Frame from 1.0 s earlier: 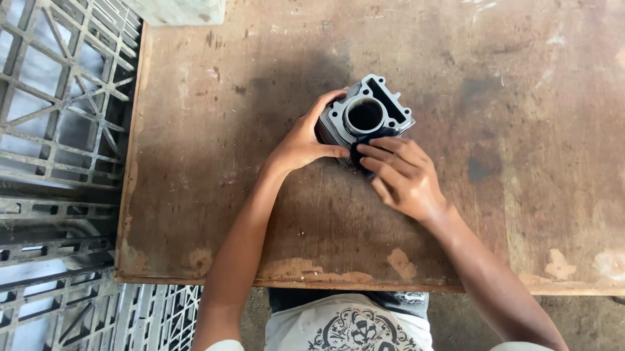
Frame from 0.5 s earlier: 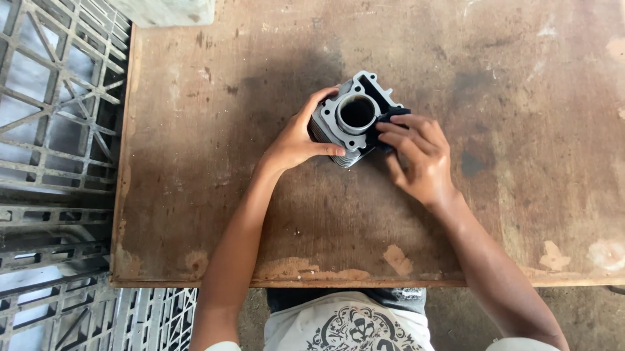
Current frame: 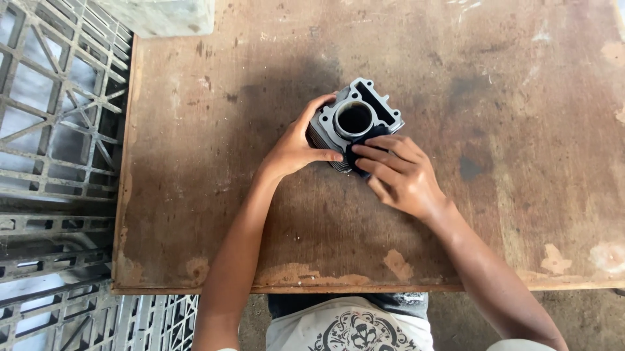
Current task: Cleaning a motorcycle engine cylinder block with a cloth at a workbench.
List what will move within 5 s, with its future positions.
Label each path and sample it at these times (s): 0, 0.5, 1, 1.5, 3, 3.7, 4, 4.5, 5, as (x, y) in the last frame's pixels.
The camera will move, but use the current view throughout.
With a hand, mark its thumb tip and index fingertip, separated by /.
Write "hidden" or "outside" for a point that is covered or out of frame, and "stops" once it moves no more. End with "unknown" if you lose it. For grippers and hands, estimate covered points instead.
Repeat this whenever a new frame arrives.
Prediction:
dark navy cloth: (364, 147) (389, 128) (375, 143) (378, 142) (384, 132) (383, 134) (388, 133) (364, 150) (387, 131)
right hand: (368, 165)/(358, 164) (390, 142)/(383, 136) (377, 161)/(366, 158) (380, 154)/(369, 150) (382, 155)/(374, 150) (383, 156)/(373, 152) (390, 149)/(377, 145) (373, 167)/(360, 164) (389, 147)/(378, 142)

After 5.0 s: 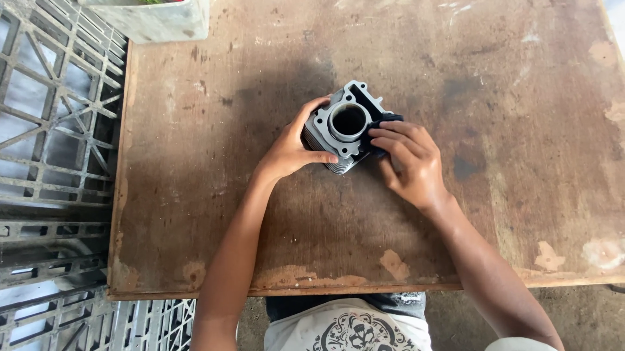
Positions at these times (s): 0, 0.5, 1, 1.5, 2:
dark navy cloth: (381, 132) (362, 148) (384, 127) (365, 147) (382, 131)
right hand: (383, 147)/(372, 142) (368, 164)/(355, 162) (388, 143)/(377, 136) (370, 166)/(360, 161) (386, 149)/(373, 142)

